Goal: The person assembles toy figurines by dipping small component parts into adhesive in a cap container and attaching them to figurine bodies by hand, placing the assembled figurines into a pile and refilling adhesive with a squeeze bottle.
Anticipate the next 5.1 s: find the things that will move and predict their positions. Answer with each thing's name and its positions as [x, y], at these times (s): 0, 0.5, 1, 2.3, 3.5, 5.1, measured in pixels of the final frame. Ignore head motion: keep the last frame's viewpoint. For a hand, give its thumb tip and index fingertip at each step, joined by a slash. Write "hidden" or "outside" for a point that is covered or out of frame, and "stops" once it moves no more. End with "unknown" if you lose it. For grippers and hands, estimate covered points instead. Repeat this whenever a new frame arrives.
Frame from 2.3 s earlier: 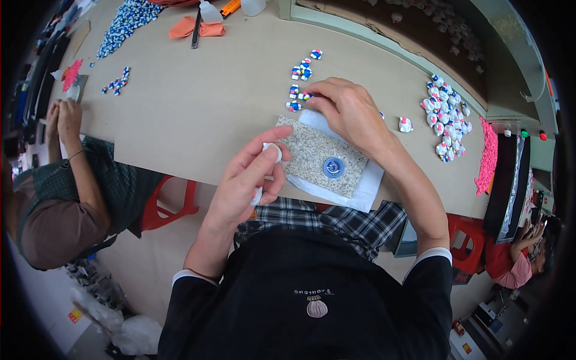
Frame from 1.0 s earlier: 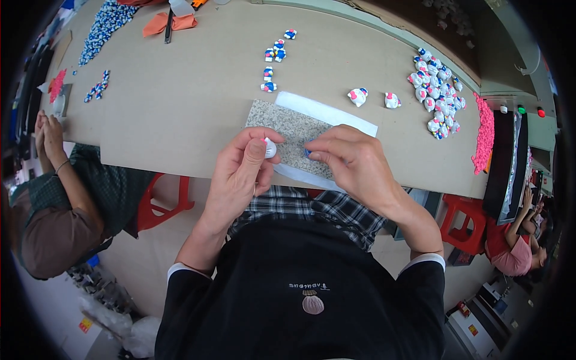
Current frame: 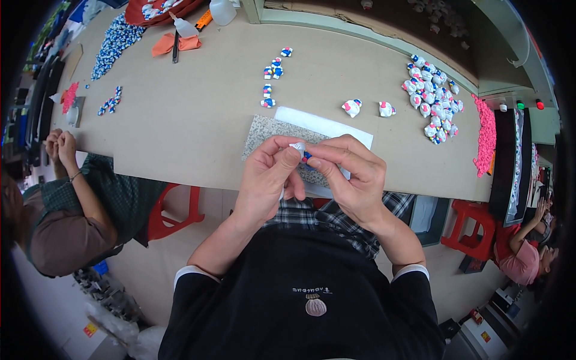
white figurine head: [297, 148] [309, 146] [329, 109] [352, 108] [352, 108] hidden
small blue figurine body: [306, 157] [319, 151] hidden [358, 102] [358, 102] hidden
white figurine head: [282, 193] [243, 168] [211, 146] [259, 145] [303, 151] hidden
small blue figurine body: [267, 103] [267, 103] [267, 103] [311, 156] [316, 153] hidden
left hand: [293, 147]/[302, 146] [312, 153]/[311, 144] [182, 117]/[203, 111] [263, 151]/[266, 127] [306, 159]/[304, 143] [320, 70]/[323, 57]
right hand: [317, 160]/[312, 147] [327, 153]/[322, 144] [335, 99]/[333, 92] [329, 162]/[316, 147] [319, 156]/[314, 145] [438, 146]/[442, 140]

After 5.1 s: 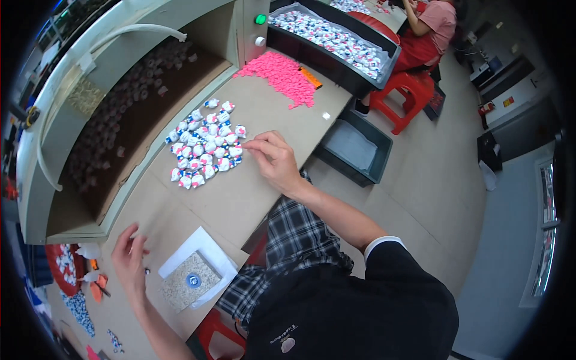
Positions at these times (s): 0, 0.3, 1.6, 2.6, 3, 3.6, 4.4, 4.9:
bunch of blue figurine bodies: [115, 340] [115, 340] [139, 278] [141, 245] [143, 240] [146, 233] stops
left hand: [145, 230]/[141, 218] [126, 293]/[122, 288] [139, 276]/[126, 267] [170, 250]/[134, 216] [158, 230]/[145, 215] [160, 285]/[127, 246] [140, 221]/[118, 195] [115, 154]/[101, 145]
right hand: [251, 153]/[247, 146] [280, 129]/[277, 122] [253, 148]/[249, 144] [268, 136]/[264, 132] [263, 143]/[259, 139] [255, 147]/[251, 142] [255, 148]/[249, 143] [258, 144]/[253, 141]

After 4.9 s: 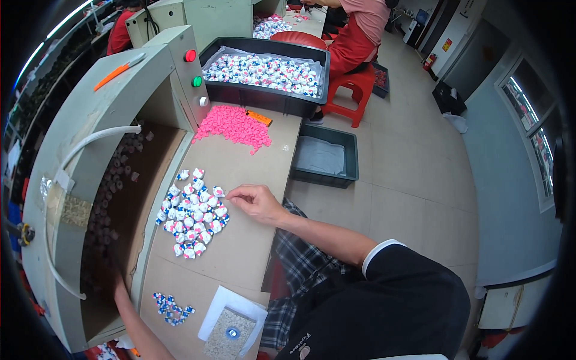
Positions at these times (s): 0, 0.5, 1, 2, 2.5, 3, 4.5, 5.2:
handful of white figurine heads: hidden hidden hidden [228, 356] [245, 346] [259, 354] outside outside
small blue figurine body: hidden hidden hidden hidden hidden [173, 294] [203, 277] hidden
left hand: [111, 250]/[95, 246] [104, 257]/[95, 257] [100, 263]/[89, 263] [211, 355]/[210, 344] [221, 341]/[222, 326] [239, 350]/[239, 334] outside outside
right hand: [233, 199]/[228, 197] [234, 202]/[229, 199] [235, 202]/[230, 199] [231, 202]/[226, 199] [243, 189]/[239, 182] [175, 292]/[168, 290] [207, 278]/[204, 274] outside/[131, 352]

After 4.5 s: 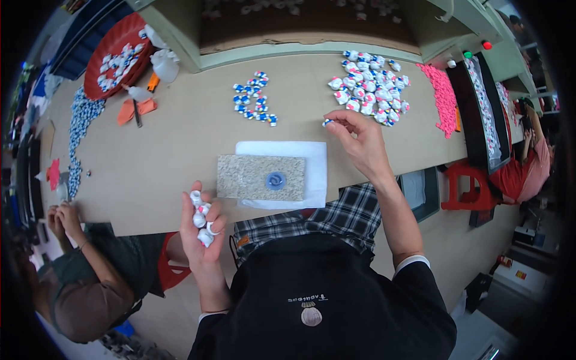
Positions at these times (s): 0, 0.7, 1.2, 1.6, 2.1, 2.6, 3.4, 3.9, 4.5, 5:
handful of white figurine heads: [203, 219] [182, 203] [180, 203] [183, 203] [213, 241] [221, 241] [219, 241] [218, 241] [219, 242] [219, 237]
translucent glue squeeze bottle: [165, 67] [165, 67] [167, 66] [182, 86] [316, 171] [306, 167] [297, 172] [297, 172] [299, 174] [309, 165]
left hand: [183, 195]/[197, 182] [168, 188]/[175, 170] [167, 189]/[176, 172] [166, 189]/[176, 169] [196, 225]/[207, 207] [205, 223]/[218, 208] [204, 224]/[216, 209] [203, 224]/[215, 210] [204, 224]/[216, 209] [205, 219]/[218, 206]
right hand: [331, 126]/[329, 121] [150, 99]/[152, 76] [165, 78]/[180, 48] [177, 102]/[192, 82] [323, 175]/[315, 149] [326, 164]/[307, 150] [321, 156]/[316, 154] [325, 158]/[317, 155] [325, 160]/[318, 157] [325, 172]/[311, 148]

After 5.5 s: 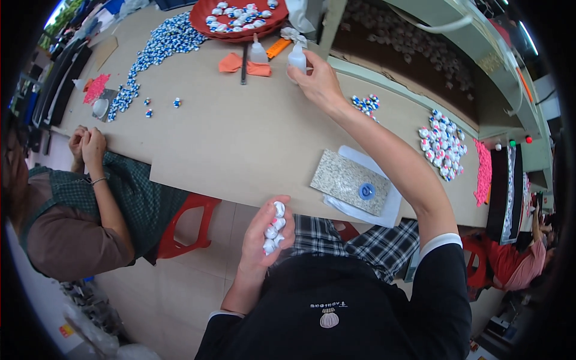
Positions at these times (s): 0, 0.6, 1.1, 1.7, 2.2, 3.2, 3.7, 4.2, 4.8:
handful of white figurine heads: [275, 228] [251, 232] [251, 242] [299, 223] [336, 236] [341, 246] [343, 249] [345, 253] [348, 249]
few small blue figurine bodies: [158, 105] [158, 105] [180, 104] [364, 104] hidden hidden hidden hidden hidden
small blue figurine body: hidden hidden hidden hidden [423, 193] [376, 233] stops
left hand: [268, 206]/[286, 198] [244, 213]/[261, 203] [243, 221]/[259, 214] [297, 196]/[315, 194] [344, 209]/[353, 212] [357, 226]/[356, 221] [360, 228]/[360, 224] [361, 232]/[359, 230] [363, 229]/[362, 229]
right hand: [288, 72]/[294, 59] [183, 117]/[186, 81] [193, 114]/[186, 114] [336, 127]/[336, 123] [413, 200]/[416, 187] [376, 235]/[372, 223] [378, 240]/[376, 229] stops

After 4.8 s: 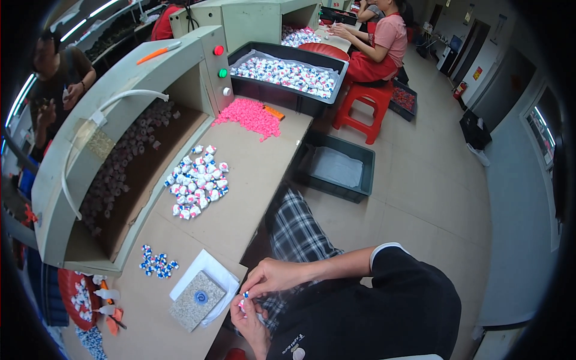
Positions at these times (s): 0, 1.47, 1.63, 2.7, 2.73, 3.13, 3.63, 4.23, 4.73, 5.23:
handful of white figurine heads: [258, 316] [232, 329] [231, 325] [224, 319] [223, 320] [239, 327] [238, 338] [238, 332] [245, 334] [229, 330]
small blue figurine body: [246, 294] [201, 291] [208, 297] [222, 298] [222, 299] [203, 226] [203, 219] [203, 219] [203, 219] hidden
white figurine head: [242, 304] [224, 317] [223, 312] [224, 304] [224, 304] [203, 232] [198, 227] stops
small blue figurine body: hidden hidden hidden hidden hidden hidden [177, 264] [184, 265] [191, 266] [195, 280]
left hand: [245, 298]/[247, 296] [224, 324]/[218, 314] [225, 315]/[217, 307] [233, 304]/[224, 303] [231, 303]/[223, 303] [219, 312]/[219, 299] [218, 332]/[220, 317] [220, 323]/[219, 311] [229, 327]/[226, 316] [212, 321]/[203, 305]
right hand: [252, 296]/[242, 294] [207, 291]/[198, 290] [209, 293]/[202, 291] [228, 300]/[222, 299] [227, 300]/[220, 299] [204, 230]/[204, 224] [182, 264]/[176, 259] [197, 262]/[189, 263] [193, 268]/[187, 265] [200, 281]/[192, 279]

